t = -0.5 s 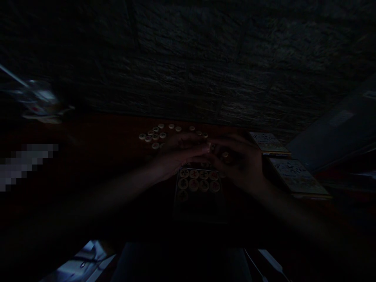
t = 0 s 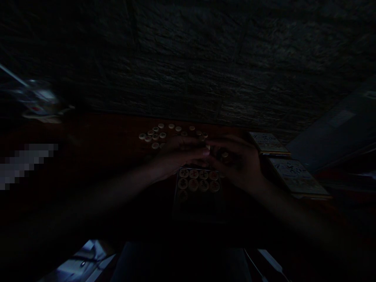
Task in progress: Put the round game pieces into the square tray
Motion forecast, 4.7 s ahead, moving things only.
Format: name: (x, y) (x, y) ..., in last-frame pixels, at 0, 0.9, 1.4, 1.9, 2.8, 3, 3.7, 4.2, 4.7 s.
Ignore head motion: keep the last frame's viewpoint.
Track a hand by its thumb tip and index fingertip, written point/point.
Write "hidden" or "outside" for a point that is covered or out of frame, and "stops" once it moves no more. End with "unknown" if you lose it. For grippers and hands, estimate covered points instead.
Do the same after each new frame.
left hand: (212, 151)/(212, 149) (212, 153)/(213, 150) (211, 152)/(212, 150) (211, 152)/(213, 149) (212, 152)/(214, 149) (213, 150)/(216, 149) (213, 153)/(213, 148) (209, 152)/(211, 140) (211, 152)/(214, 144)
right hand: (206, 157)/(204, 144) (206, 158)/(204, 144) (206, 159)/(204, 145) (206, 160)/(204, 144) (207, 159)/(205, 144) (208, 158)/(205, 143) (210, 156)/(208, 145) (211, 149)/(212, 144) (207, 147)/(210, 149)

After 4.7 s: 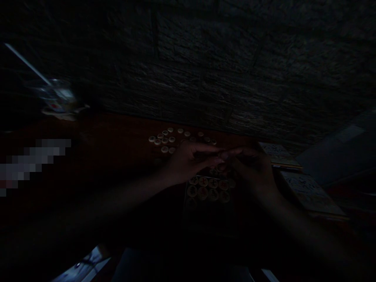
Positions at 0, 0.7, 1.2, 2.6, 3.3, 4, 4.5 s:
round wooden game piece with black character: (224, 156) (223, 156) (220, 154) (218, 152) (220, 155) (219, 153) (216, 153)
left hand: (225, 161)/(227, 153) (221, 163)/(228, 150) (219, 156)/(228, 146) (221, 158)/(225, 150) (217, 157)/(218, 152) (218, 153)/(220, 150) (219, 155)/(220, 149)

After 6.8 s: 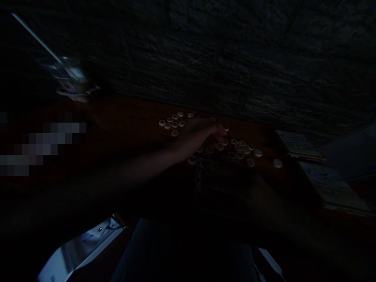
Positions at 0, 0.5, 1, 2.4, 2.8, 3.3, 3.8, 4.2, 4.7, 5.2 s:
left hand: (224, 125)/(225, 135) (221, 124)/(224, 134) (195, 103)/(200, 105) (204, 125)/(205, 130) (204, 127)/(207, 132) (205, 127)/(206, 131) (204, 128)/(206, 132) (203, 125)/(204, 126) (204, 130)/(204, 132) (203, 126)/(207, 127)
right hand: (212, 190)/(205, 191) (212, 191)/(207, 190) (261, 127)/(254, 127) (243, 142)/(237, 144) (243, 142)/(237, 145) (243, 144)/(237, 147) (243, 140)/(237, 144) (250, 133)/(242, 135) (244, 139)/(237, 139) (267, 122)/(257, 134)

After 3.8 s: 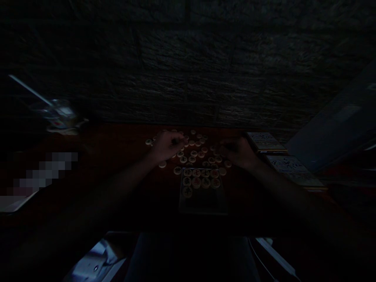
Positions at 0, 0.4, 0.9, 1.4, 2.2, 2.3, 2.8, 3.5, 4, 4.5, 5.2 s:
round wooden game piece with red character: (192, 143) (192, 143) (192, 143) (192, 143) (192, 143) (192, 143) (192, 143) (195, 146) (203, 141) (207, 144) (208, 147)
left hand: (185, 141)/(187, 144) (183, 139)/(185, 140) (186, 143)/(186, 145) (184, 140)/(188, 140) (175, 134)/(179, 133) (175, 134)/(179, 134) (185, 141)/(189, 139) (196, 147)/(198, 148) (205, 143)/(208, 140) (208, 147)/(209, 141) (209, 152)/(210, 146)
right hand: (218, 146)/(215, 150) (223, 139)/(218, 142) (220, 145)/(215, 146) (233, 129)/(230, 139) (226, 142)/(222, 141) (226, 142)/(223, 141) (217, 149)/(211, 145) (216, 144)/(212, 139) (210, 142)/(207, 139) (209, 146)/(206, 146) (205, 147)/(205, 151)

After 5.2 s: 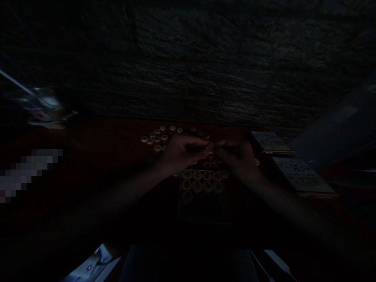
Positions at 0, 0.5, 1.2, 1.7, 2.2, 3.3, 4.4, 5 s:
left hand: (212, 152)/(213, 146) (211, 150)/(210, 143) (214, 158)/(216, 147) (211, 149)/(211, 141) (213, 156)/(213, 144) (212, 152)/(210, 146) (212, 149)/(211, 143) (217, 159)/(214, 148)

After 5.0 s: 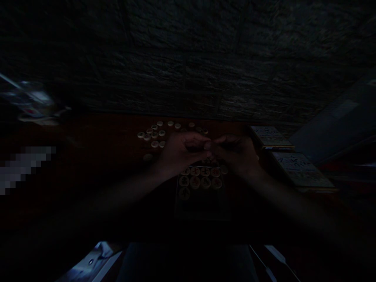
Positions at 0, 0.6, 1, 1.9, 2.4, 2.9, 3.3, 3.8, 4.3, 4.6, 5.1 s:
left hand: (215, 154)/(213, 143) (210, 148)/(212, 136) (211, 146)/(210, 140) (212, 152)/(211, 140) (210, 143)/(208, 136) (212, 152)/(212, 136) (212, 152)/(213, 138) (210, 152)/(214, 139) (211, 153)/(214, 139) (210, 147)/(213, 137) (212, 145)/(207, 140)
right hand: (206, 145)/(209, 147) (209, 145)/(207, 139) (207, 149)/(206, 144) (207, 147)/(206, 143) (210, 142)/(206, 139) (208, 146)/(206, 138) (209, 144)/(207, 143) (209, 146)/(206, 147) (209, 145)/(205, 147) (208, 146)/(206, 141) (206, 153)/(204, 140)

